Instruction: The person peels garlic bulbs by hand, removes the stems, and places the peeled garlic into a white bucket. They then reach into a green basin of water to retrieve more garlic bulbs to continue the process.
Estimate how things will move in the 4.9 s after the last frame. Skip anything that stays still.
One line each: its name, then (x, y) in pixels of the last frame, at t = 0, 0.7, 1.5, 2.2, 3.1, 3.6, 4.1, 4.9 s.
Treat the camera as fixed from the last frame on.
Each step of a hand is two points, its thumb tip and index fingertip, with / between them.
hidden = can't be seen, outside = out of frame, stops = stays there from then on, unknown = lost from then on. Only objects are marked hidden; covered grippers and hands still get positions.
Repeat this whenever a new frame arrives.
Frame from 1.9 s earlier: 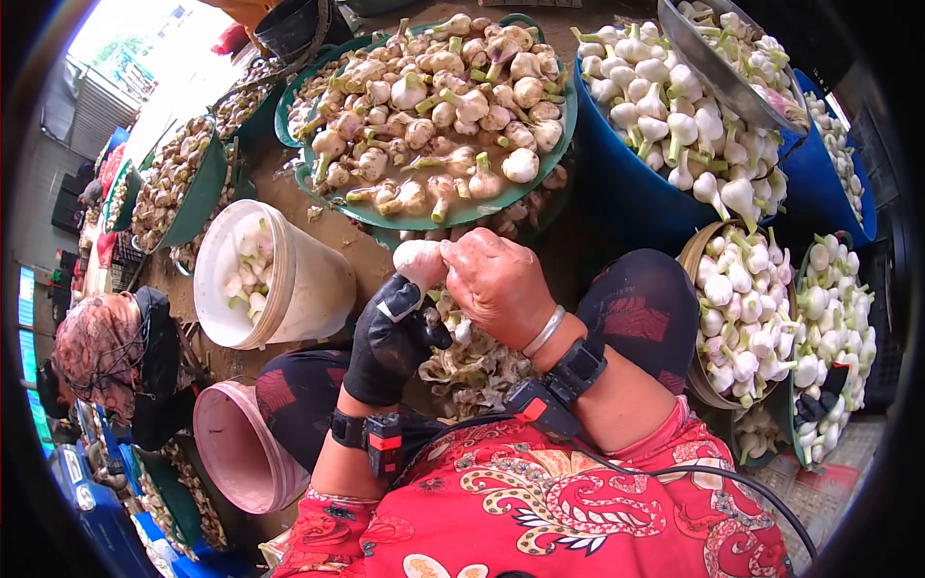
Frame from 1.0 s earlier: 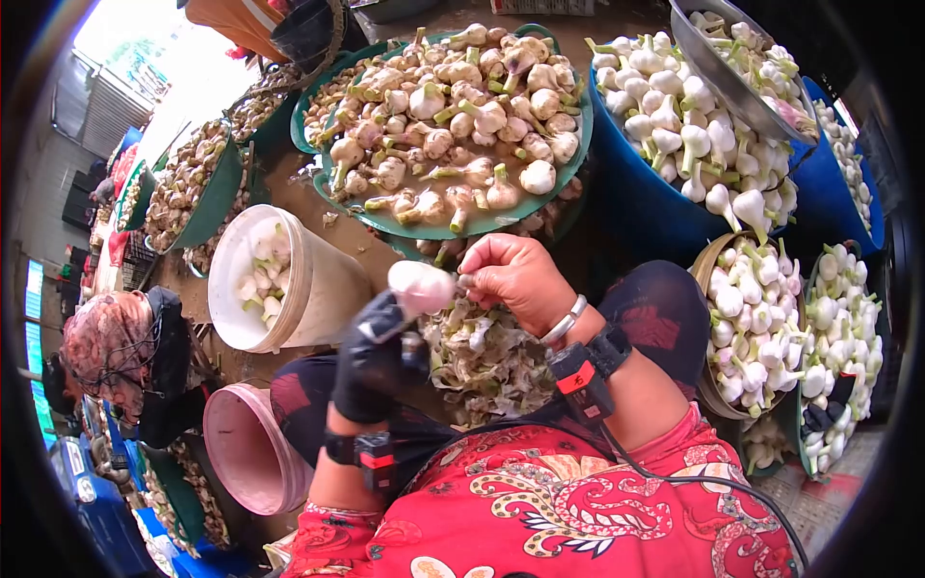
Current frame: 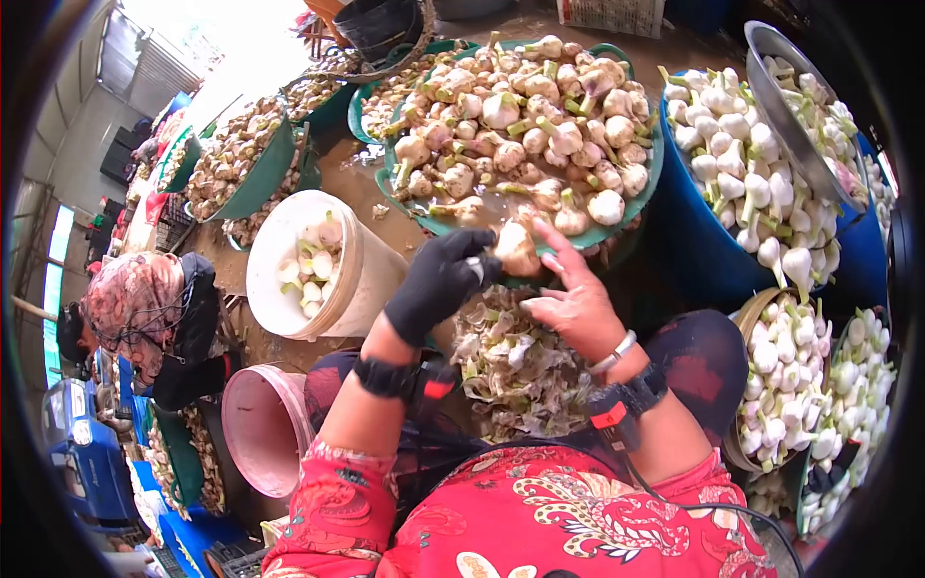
garlic bulb: (516, 246) (535, 296) (524, 334) (465, 284) (414, 276) hidden hidden hidden
garlic bulb: (467, 210) (467, 210) (467, 210) (467, 210) (467, 210) (491, 210) (523, 284) (535, 296)
left hand: (489, 258)/(489, 237) (501, 302)/(516, 297) (496, 317)/(497, 286) (453, 303)/(458, 294) (411, 303)/(409, 278) (467, 217)/(483, 198) (485, 294)/(495, 271) (493, 286)/(506, 290)
right hand: (532, 304)/(536, 233) (536, 307)/(533, 278) (533, 324)/(509, 335) (614, 268)/(597, 242) (553, 282)/(547, 291) (544, 340)/(523, 321) (513, 305)/(508, 244) (527, 302)/(525, 263)

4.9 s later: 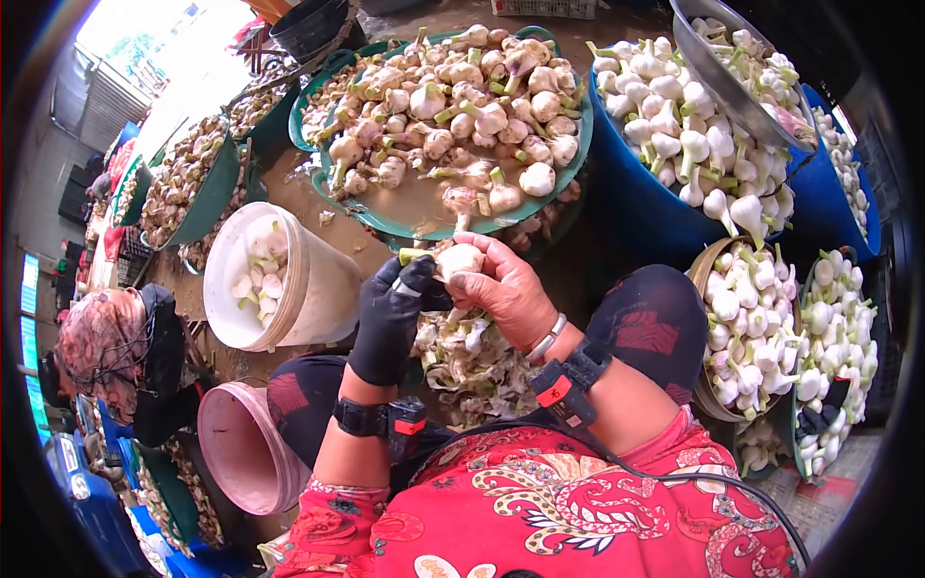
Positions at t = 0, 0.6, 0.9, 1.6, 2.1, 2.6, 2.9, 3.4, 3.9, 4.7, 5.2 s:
garlic bulb: (458, 263) (470, 278) (456, 322) (383, 274) (437, 269) (438, 279) (448, 287) (404, 269) (248, 238) hidden hidden
garlic bulb: (460, 201) (460, 201) (460, 201) (460, 201) (460, 201) (460, 201) (460, 201) (460, 201) (460, 201) (457, 243) (462, 264)
left hand: (423, 264)/(437, 267) (440, 284)/(446, 274) (434, 308)/(436, 281) (358, 276)/(369, 276) (407, 270)/(412, 253) (413, 268)/(417, 263) (427, 276)/(425, 268) (373, 260)/(390, 256) (248, 248)/(242, 228) (410, 251)/(427, 236) (432, 260)/(443, 249)
right hand: (458, 274)/(454, 239) (477, 260)/(464, 250) (456, 298)/(443, 323) (526, 222)/(512, 199) (459, 286)/(455, 259) (465, 285)/(461, 272) (467, 294)/(470, 279) (472, 294)/(484, 291) (473, 304)/(463, 304) (463, 273)/(449, 211) (454, 292)/(455, 238)

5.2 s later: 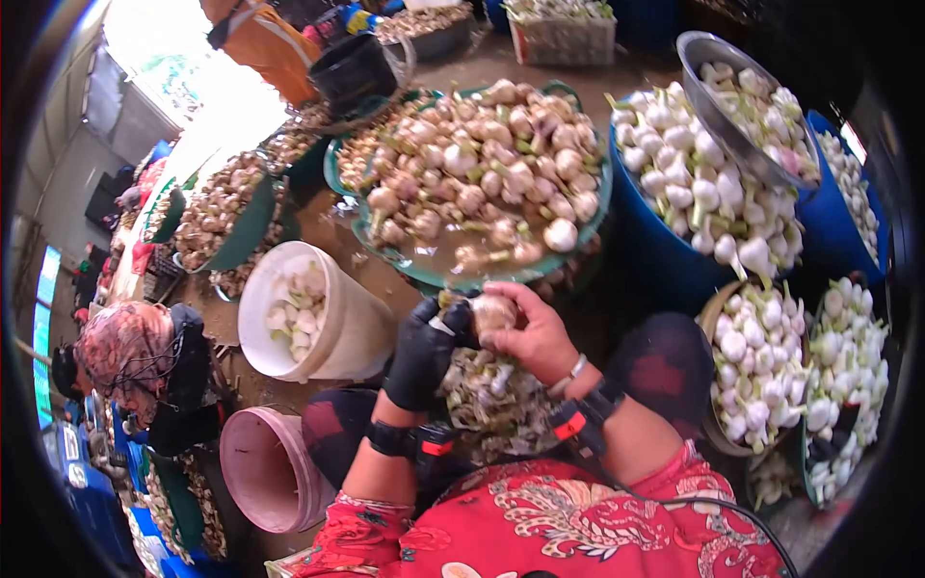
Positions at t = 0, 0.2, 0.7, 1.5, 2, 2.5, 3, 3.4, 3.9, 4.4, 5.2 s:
garlic bulb: (491, 314) (496, 314) (493, 318) (489, 332) (444, 325) (485, 328) (481, 344) (481, 338) (440, 320) (464, 319) (449, 348)
left hand: (467, 310)/(476, 300) (456, 311)/(471, 302) (465, 318)/(473, 307) (460, 343)/(465, 312) (431, 332)/(436, 310) (458, 332)/(462, 312) (470, 341)/(474, 323) (469, 337)/(470, 317) (421, 329)/(426, 311) (418, 326)/(442, 316) (425, 372)/(434, 365)
right hand: (484, 338)/(486, 291) (493, 327)/(489, 290) (498, 311)/(488, 293) (498, 308)/(474, 312) (516, 316)/(498, 309) (500, 332)/(494, 314) (496, 344)/(499, 336) (498, 335)/(500, 330) (507, 328)/(501, 312) (493, 336)/(487, 317) (481, 339)/(484, 333)

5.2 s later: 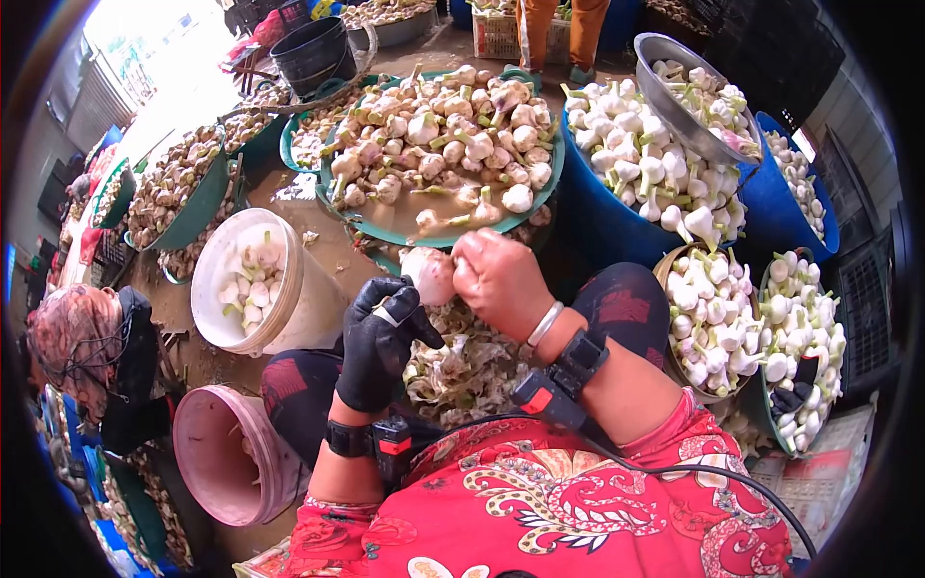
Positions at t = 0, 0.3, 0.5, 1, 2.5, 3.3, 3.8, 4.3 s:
left hand: (408, 297)/(415, 293) (412, 305)/(414, 292) (394, 293)/(397, 281) (409, 303)/(412, 284) (417, 321)/(406, 273) (449, 318)/(452, 303) (447, 235)/(458, 202) (428, 223)/(441, 218)
right hand: (461, 265)/(463, 261) (507, 227)/(515, 235) (480, 271)/(486, 253) (479, 253)/(482, 257) (415, 335)/(412, 311) (441, 327)/(426, 303) (467, 262)/(465, 251) (444, 269)/(447, 215)

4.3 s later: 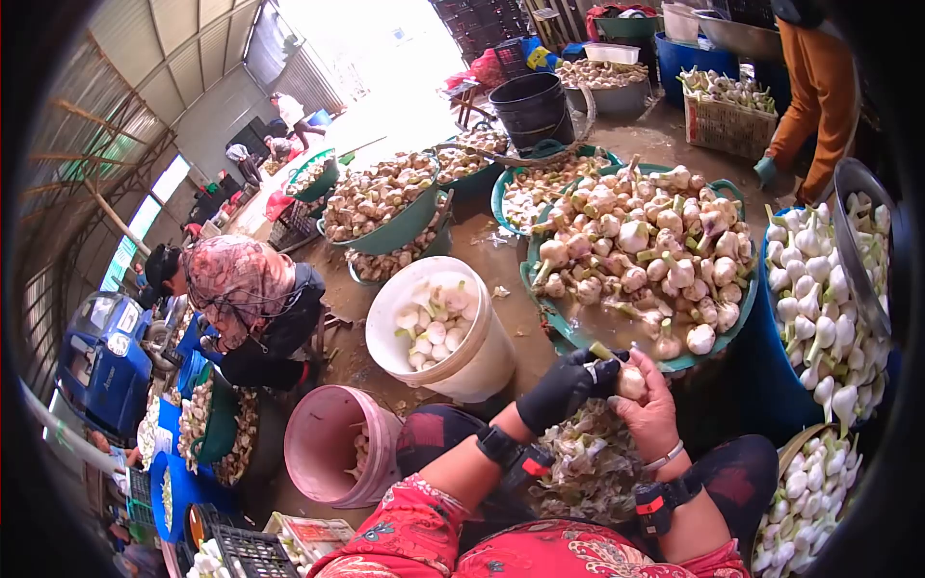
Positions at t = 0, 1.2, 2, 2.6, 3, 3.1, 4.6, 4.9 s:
garlic bulb: (630, 380) (616, 412) (609, 401) (601, 382) (596, 388) (598, 389) (529, 338) hidden
left hand: (612, 360)/(625, 354) (595, 397)/(603, 381) (582, 399)/(591, 394) (576, 381)/(588, 374) (579, 378)/(589, 381) (577, 379)/(588, 382) (509, 360)/(513, 342) (602, 341)/(619, 326)
right hand: (609, 404)/(631, 353) (631, 400)/(603, 407) (639, 415)/(635, 402) (601, 424)/(628, 407) (626, 411)/(634, 404) (622, 404)/(640, 386) (650, 390)/(645, 389) (639, 400)/(638, 401)

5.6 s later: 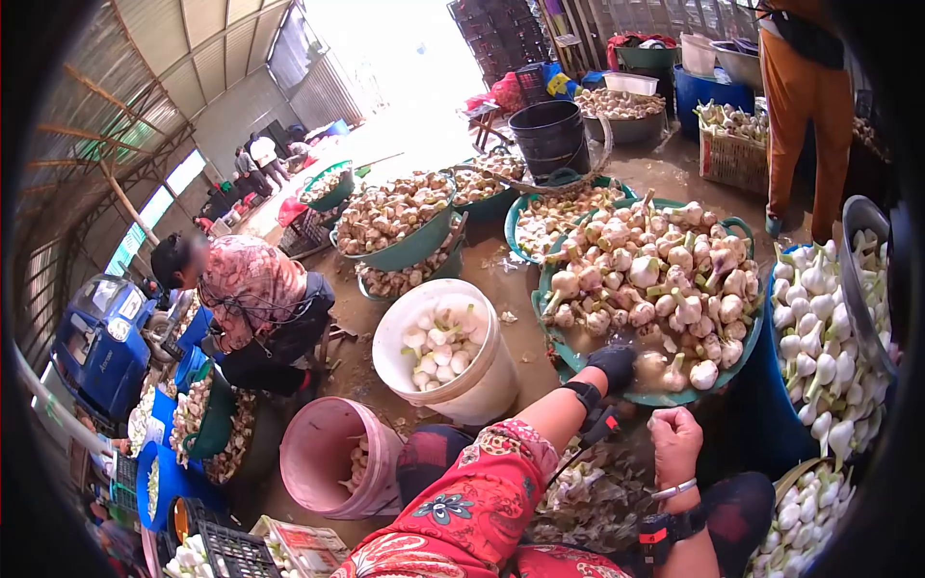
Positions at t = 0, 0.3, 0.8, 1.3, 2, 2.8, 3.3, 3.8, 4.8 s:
garlic bulb: (649, 364) (651, 402) (651, 411) (636, 416) (637, 423) (619, 445) (591, 430) (572, 389) (501, 329)
left hand: (629, 371)/(631, 362) (627, 402)/(635, 397) (627, 405)/(640, 397) (608, 408)/(619, 404) (616, 423)/(621, 418) (610, 435)/(619, 424) (579, 426)/(594, 412) (546, 384)/(565, 383) (489, 342)/(492, 328)
right hand: (652, 424)/(654, 408) (638, 429)/(662, 373) (636, 430)/(657, 390) (630, 433)/(643, 395) (634, 428)/(642, 400) (637, 433)/(618, 416) (616, 441)/(614, 429) (685, 399)/(674, 401) (607, 464)/(610, 458)

